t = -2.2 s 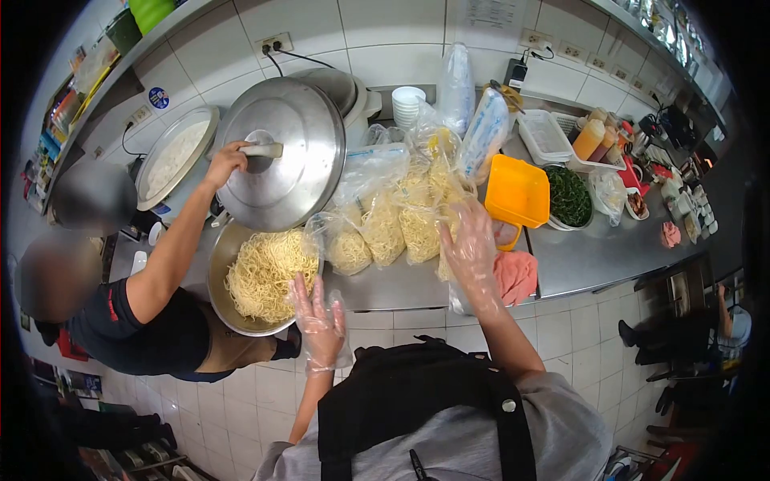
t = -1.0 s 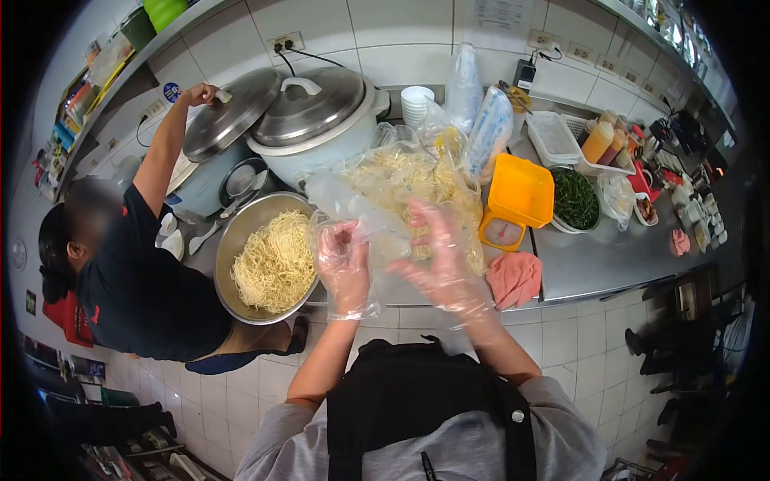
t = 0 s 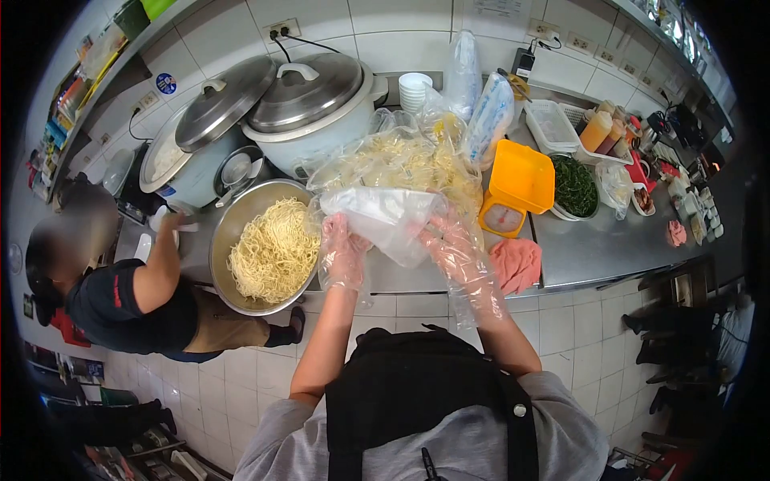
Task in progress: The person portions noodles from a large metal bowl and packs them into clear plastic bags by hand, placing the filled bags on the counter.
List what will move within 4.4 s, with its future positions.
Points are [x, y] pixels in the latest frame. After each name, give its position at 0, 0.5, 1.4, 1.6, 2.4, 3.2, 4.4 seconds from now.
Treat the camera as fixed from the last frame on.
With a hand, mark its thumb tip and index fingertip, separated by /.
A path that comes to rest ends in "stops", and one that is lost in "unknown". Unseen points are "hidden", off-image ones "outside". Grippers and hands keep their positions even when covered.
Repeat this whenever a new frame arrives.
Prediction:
bundle of clear plastic bags: [383, 219] [434, 133] [346, 180] [346, 180] [381, 138] [392, 133] [392, 133]
clear plastic portion bag: hidden [266, 240] [328, 231] [349, 262] [212, 333] [215, 277] [227, 216]
handful of yellow noodles: hidden hidden hidden hidden hidden [312, 256] [223, 232]
left hand: [341, 212]/[339, 210] [247, 242]/[253, 231] [335, 247]/[303, 223] [307, 258]/[316, 231] [209, 342]/[210, 335] [232, 288]/[209, 275] [250, 252]/[225, 220]
right hand: [413, 231]/[419, 214] [476, 147]/[472, 146] [358, 234]/[354, 220] [357, 235]/[349, 223] [335, 176]/[333, 151] [317, 259]/[309, 251] [234, 236]/[219, 210]

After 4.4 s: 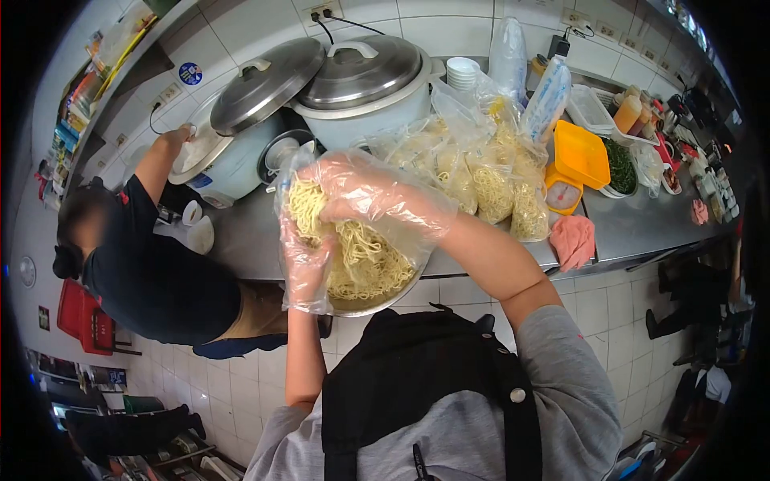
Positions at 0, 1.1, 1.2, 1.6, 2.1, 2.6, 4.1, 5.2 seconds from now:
clear plastic portion bag: [301, 192] [302, 215] [306, 211] [309, 212] [335, 238] [335, 223] [323, 205] [344, 205]
handful of yellow noodles: [309, 207] [382, 245] [376, 239] [352, 190] [357, 229] [342, 212] [333, 205] [348, 208]
left hand: [332, 232]/[296, 198] [313, 234]/[308, 209] [309, 228]/[309, 205] [320, 227]/[318, 198] [330, 244]/[345, 212] [339, 227]/[337, 189] [305, 203]/[293, 169] [321, 195]/[311, 159]
right hand: [324, 210]/[302, 181] [395, 255]/[389, 242] [392, 241]/[391, 233] [371, 211]/[364, 187] [362, 207]/[350, 209] [349, 220]/[349, 212] [407, 252]/[401, 238] [330, 181]/[329, 168]

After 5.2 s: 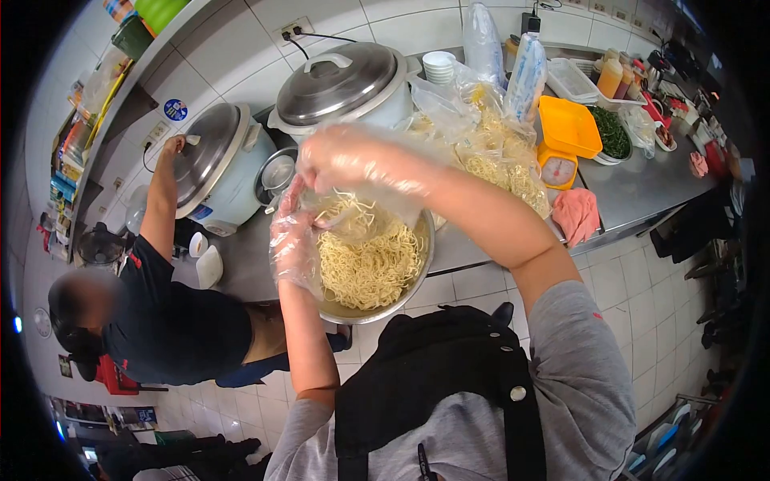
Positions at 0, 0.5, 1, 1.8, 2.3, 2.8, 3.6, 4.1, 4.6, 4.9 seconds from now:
clear plastic portion bag: [339, 214] [333, 207] [404, 143] [579, 115] [581, 120] [583, 129] [565, 110] stops
handful of yellow noodles: [343, 216] [340, 211] [417, 143] hidden hidden hidden hidden hidden hidden hidden
left hand: [315, 207]/[301, 175] [311, 204]/[295, 167] [381, 123]/[377, 93] [586, 93]/[576, 74] [590, 102]/[585, 85] [590, 116]/[587, 95] [569, 73]/[573, 76] [573, 83]/[574, 77] [524, 119]/[516, 85] [337, 225]/[320, 210]
right hand: [321, 192]/[319, 181] [318, 177]/[317, 167] [436, 105]/[437, 107] [646, 189]/[641, 184] [632, 213]/[627, 209] [617, 209]/[611, 206] [596, 164]/[595, 157] [591, 180]/[591, 172] [578, 197]/[572, 193] [524, 199]/[515, 198]

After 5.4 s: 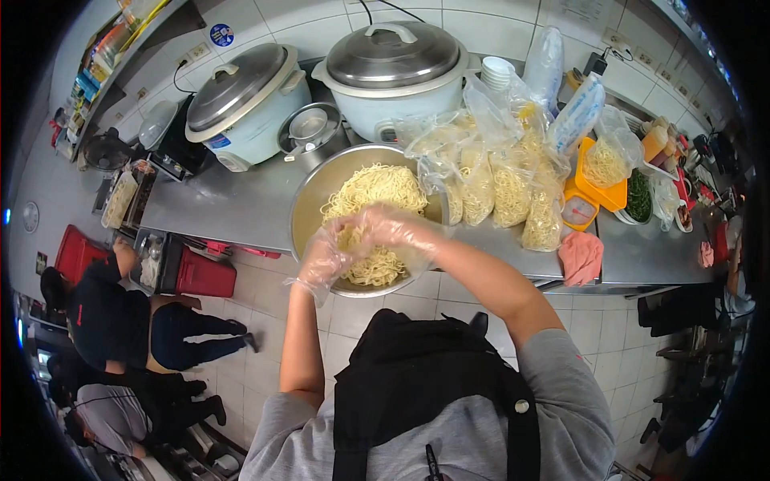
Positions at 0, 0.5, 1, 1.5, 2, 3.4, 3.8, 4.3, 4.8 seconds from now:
clear plastic portion bag: [608, 156] [608, 156] [608, 156] [608, 156] [620, 161] [621, 161] [594, 171] [504, 224] [504, 224]
handful of yellow noodles: [351, 234] [343, 116] [413, 131] [667, 116] [642, 147] hidden hidden hidden hidden
left hand: [366, 250]/[355, 221] [356, 238]/[357, 218] [363, 231]/[375, 195] [474, 185]/[493, 172] [626, 142]/[627, 136] [629, 133]/[628, 116] [634, 104]/[625, 72] [400, 231]/[402, 222] [380, 232]/[383, 223]
right hand: [362, 244]/[357, 226] [351, 111]/[340, 97] [412, 127]/[408, 112] [676, 111]/[667, 97] [643, 145]/[636, 135] [638, 149]/[645, 134] [623, 146]/[613, 133] [541, 168]/[542, 149] [615, 104]/[608, 87]

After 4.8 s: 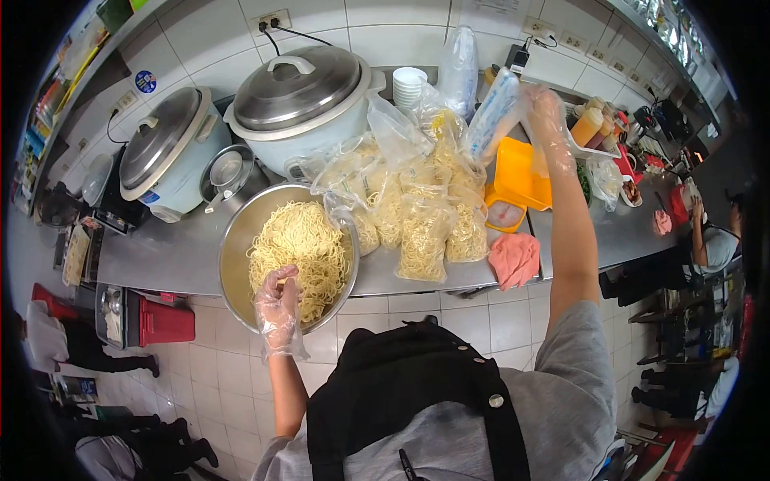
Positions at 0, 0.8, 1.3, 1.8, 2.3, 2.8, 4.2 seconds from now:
clear plastic portion bag: hidden [511, 84] [347, 168] [253, 225] [210, 249] [203, 249] [197, 256]
handful of yellow noodles: hidden hidden hidden hidden [281, 287] [238, 257] [178, 198]
left hand: [290, 278]/[292, 268] [287, 281]/[290, 268] [320, 229]/[300, 200] [243, 247]/[240, 236] [201, 259]/[206, 254] [214, 269]/[184, 247] [213, 276]/[186, 257]
right hand: [532, 98]/[524, 81] [533, 61]/[535, 61] [361, 86]/[355, 76] [273, 241]/[269, 218] [285, 298]/[274, 268] [236, 254]/[233, 221] [162, 166]/[147, 127]

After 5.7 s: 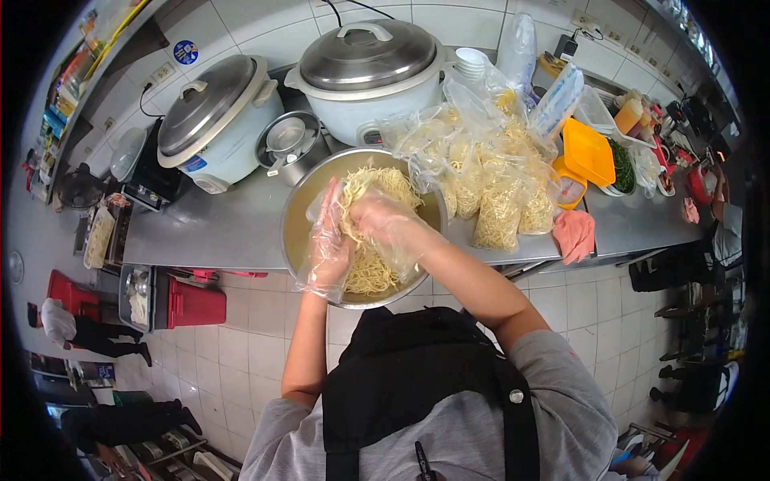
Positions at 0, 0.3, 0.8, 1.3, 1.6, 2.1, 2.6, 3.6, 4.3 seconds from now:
clear plastic portion bag: [337, 216] [332, 199] [345, 186] [355, 176] [337, 173] [354, 185] [456, 129] [603, 145] [611, 144]
handful of yellow noodles: [353, 210] [340, 196] [360, 191] [358, 178] [347, 172] [355, 172] [460, 128] [604, 148] [613, 146]
left hand: [346, 226]/[344, 180] [337, 212]/[334, 169] [322, 186]/[325, 156] [335, 191]/[335, 151] [323, 174]/[314, 137] [336, 186]/[333, 148] [432, 117]/[440, 78] [597, 139]/[601, 126] [358, 216]/[342, 187]
right hand: [355, 206]/[351, 204] [351, 199]/[354, 196] [386, 204]/[380, 189] [362, 181]/[371, 163] [367, 190]/[373, 183] [345, 134]/[337, 128] [464, 113]/[464, 116] [612, 143]/[609, 139] [542, 189]/[545, 160]

